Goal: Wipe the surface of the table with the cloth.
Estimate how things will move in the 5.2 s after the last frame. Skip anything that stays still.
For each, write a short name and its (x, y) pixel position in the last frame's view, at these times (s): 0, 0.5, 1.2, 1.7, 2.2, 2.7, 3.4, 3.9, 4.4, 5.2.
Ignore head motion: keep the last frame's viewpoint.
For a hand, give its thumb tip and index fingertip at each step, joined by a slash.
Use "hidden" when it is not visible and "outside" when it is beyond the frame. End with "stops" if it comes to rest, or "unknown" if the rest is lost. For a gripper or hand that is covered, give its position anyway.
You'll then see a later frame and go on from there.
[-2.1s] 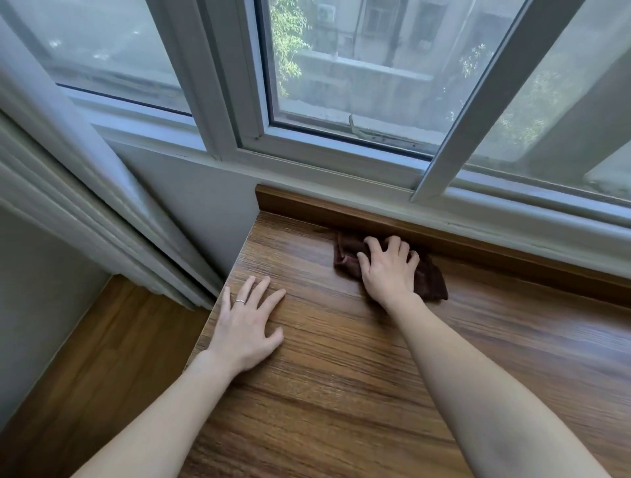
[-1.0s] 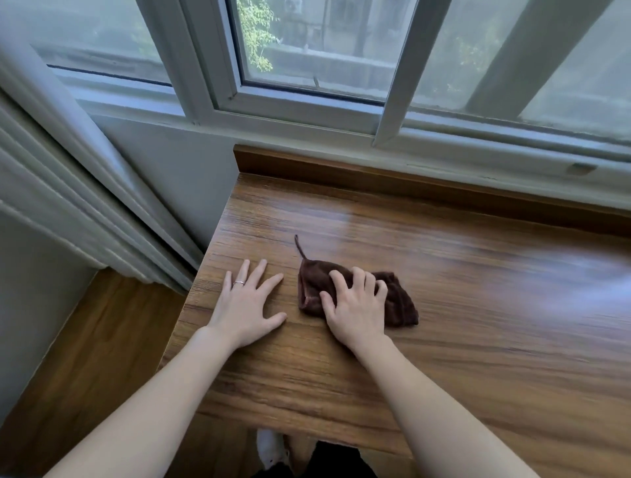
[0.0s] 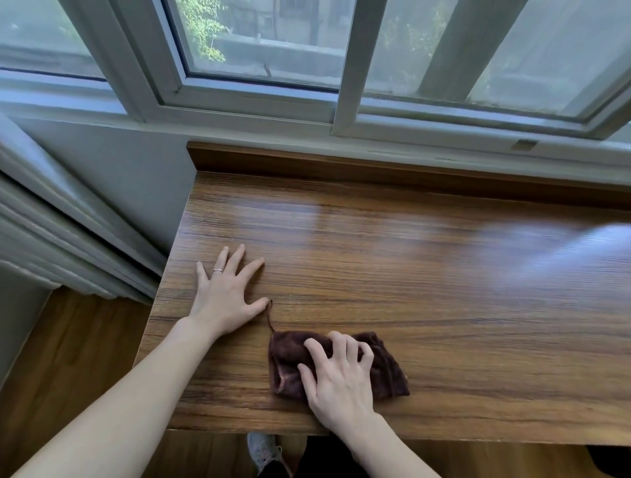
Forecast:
dark brown cloth: (336, 366) (347, 242) (351, 204) (355, 245) (368, 358) (367, 388) (382, 257) (385, 204) (386, 214) (402, 378)
left hand: (268, 300)/(261, 259) (275, 278)/(264, 245) (280, 270)/(262, 236) (286, 297)/(270, 258) (288, 325)/(279, 283) (292, 328)/(286, 285) (307, 274)/(290, 242) (310, 269)/(290, 242) (300, 273)/(290, 237) (307, 325)/(308, 282)
right hand: (303, 367)/(312, 349) (322, 239)/(328, 230) (326, 195)/(330, 187) (328, 247)/(334, 237) (336, 362)/(343, 343) (335, 386)/(342, 368) (357, 253)/(360, 245) (361, 197)/(361, 190) (362, 211)/(364, 204) (372, 378)/(375, 361)

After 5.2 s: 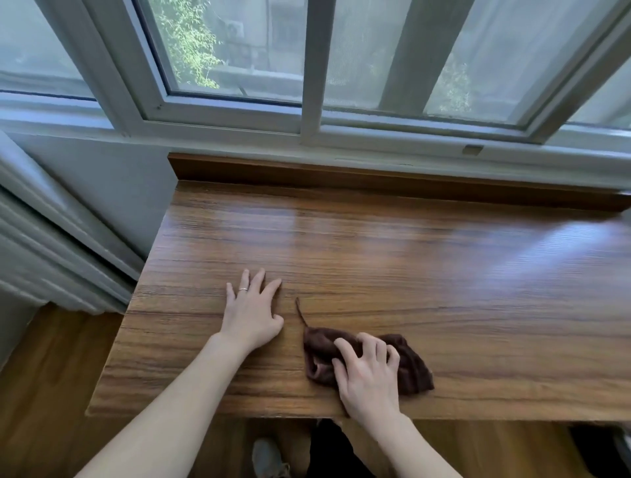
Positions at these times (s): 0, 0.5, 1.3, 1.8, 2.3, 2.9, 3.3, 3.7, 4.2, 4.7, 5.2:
dark brown cloth: (366, 362) (367, 371) (374, 214) (375, 208) (384, 273) (399, 377) (398, 381) (407, 305) (408, 223) (411, 211) (419, 252)
left hand: (276, 316)/(279, 276) (299, 303)/(298, 267) (299, 274)/(286, 260) (309, 273)/(288, 249) (310, 295)/(297, 257) (325, 322)/(313, 287) (337, 312)/(323, 278) (342, 288)/(325, 266) (340, 290)/(326, 266) (341, 284)/(327, 258) (343, 291)/(328, 257)
right hand: (337, 363)/(341, 347) (335, 375)/(339, 358) (352, 211)/(353, 204) (352, 206)/(355, 198) (360, 276)/(363, 266) (367, 378)/(372, 360) (367, 385)/(370, 368) (381, 307)/(383, 296) (385, 221)/(388, 214) (389, 206)/(390, 200) (395, 252)/(398, 245)

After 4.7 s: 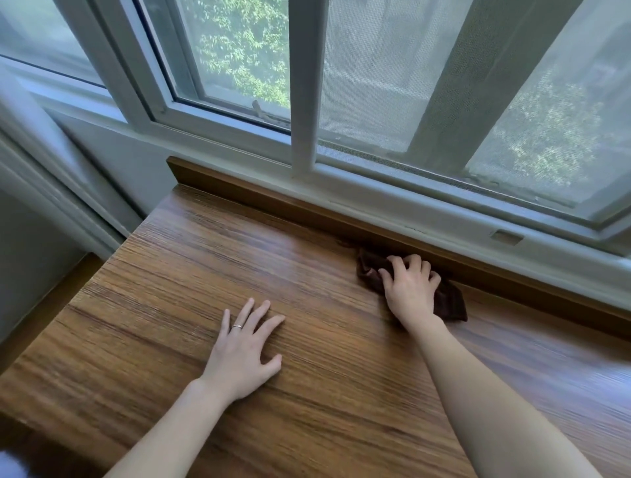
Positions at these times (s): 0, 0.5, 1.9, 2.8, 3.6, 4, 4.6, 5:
dark brown cloth: (411, 285) (398, 343) (398, 470) (449, 299) (448, 434) outside outside (485, 382)
left hand: (280, 353)/(282, 314) (281, 361)/(283, 313) (334, 386)/(326, 348) (342, 367)/(333, 331) (357, 401)/(365, 368) (369, 423)/(369, 379) (380, 413)/(379, 365) (381, 403)/(380, 364)
right hand: (385, 271)/(392, 263) (366, 332)/(377, 324) (361, 456)/(370, 444) (421, 284)/(426, 272) (412, 422)/(422, 410) outside outside (454, 364)/(457, 355)

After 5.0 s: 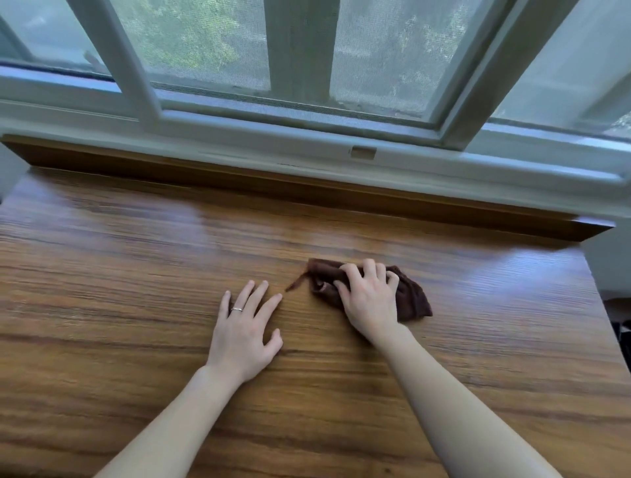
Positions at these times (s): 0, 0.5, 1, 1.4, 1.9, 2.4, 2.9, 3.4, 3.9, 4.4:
dark brown cloth: (369, 290) (380, 232) (381, 252) (379, 339) (369, 467) (372, 473) (403, 349) (414, 250) (422, 245) (436, 372)
left hand: (277, 331)/(277, 299) (277, 329)/(278, 296) (284, 324)/(282, 290) (290, 330)/(293, 294) (291, 352)/(296, 315) (295, 355)/(307, 319) (314, 328)/(317, 295) (321, 323)/(319, 294) (324, 320)/(318, 290) (328, 321)/(321, 288)
right hand: (340, 281)/(347, 273) (355, 221)/(362, 213) (352, 248)/(360, 240) (347, 336)/(356, 326) (331, 461)/(339, 444) (331, 467)/(337, 450) (370, 341)/(377, 332) (387, 239)/(391, 230) (393, 238)/(398, 228) (403, 371)/(407, 356)

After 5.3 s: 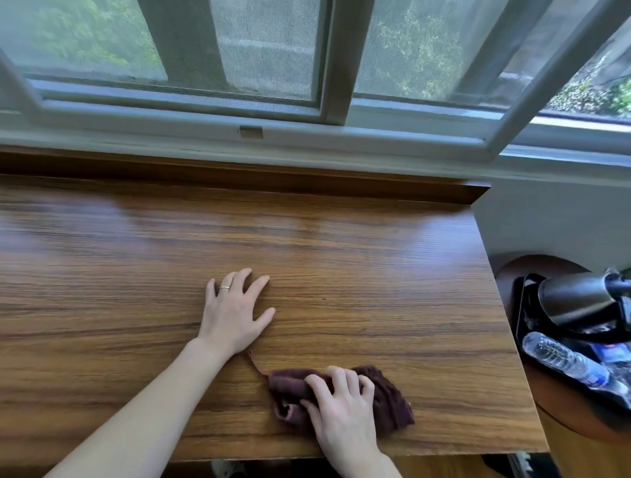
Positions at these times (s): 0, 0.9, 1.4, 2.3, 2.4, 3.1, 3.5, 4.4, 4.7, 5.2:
dark brown cloth: (340, 400) (365, 214) (375, 262) (388, 423) (389, 420) (401, 234) (402, 218) (444, 415) (446, 398) (445, 251)
left hand: (270, 309)/(262, 282) (274, 288)/(261, 264) (280, 297)/(265, 264) (313, 336)/(316, 294) (318, 326)/(320, 285) (328, 284)/(320, 257) (335, 286)/(323, 250) (365, 325)/(351, 296) (377, 303)/(368, 268) (381, 288)/(364, 265)
right hand: (306, 403)/(311, 385) (339, 207)/(343, 197) (347, 262)/(353, 253) (352, 435)/(358, 415) (353, 433)/(359, 412) (378, 231)/(381, 224) (378, 215)/(383, 207) (413, 421)/(415, 400) (415, 407)/(416, 386) (420, 249)/(423, 240)

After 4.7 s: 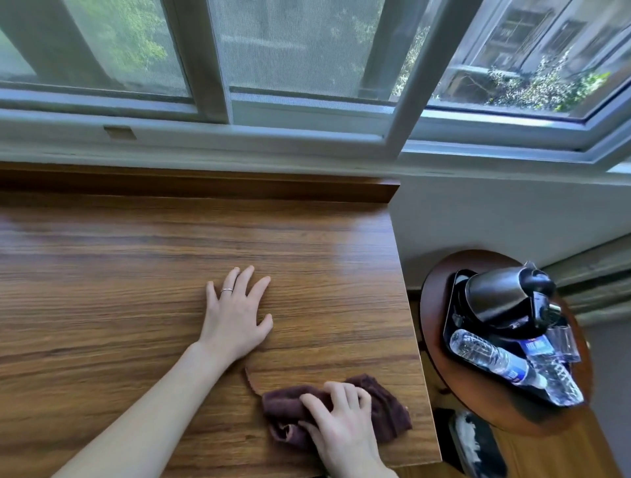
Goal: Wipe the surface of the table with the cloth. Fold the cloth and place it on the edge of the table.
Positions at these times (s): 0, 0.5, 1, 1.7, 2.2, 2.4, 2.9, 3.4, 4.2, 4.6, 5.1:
dark brown cloth: (336, 413) (354, 254) (366, 221) (397, 376) (404, 413) (400, 355) (379, 231) (376, 225) (344, 334) (330, 284) (280, 251)
left hand: (272, 313)/(267, 276) (277, 297)/(265, 272) (284, 291)/(270, 260) (330, 338)/(323, 293) (327, 337)/(307, 278) (325, 336)/(304, 276) (325, 336)/(304, 274) (324, 337)/(304, 276) (312, 324)/(299, 314) (271, 257)/(269, 251) (240, 273)/(242, 263)
right hand: (303, 424)/(306, 402) (328, 252)/(333, 243) (342, 219)/(348, 211) (371, 374)/(371, 359) (375, 415)/(377, 392) (376, 353)/(377, 338) (359, 226)/(362, 221) (352, 223)/(358, 214) (356, 317)/(371, 309) (370, 268)/(380, 262) (327, 213)/(331, 199)

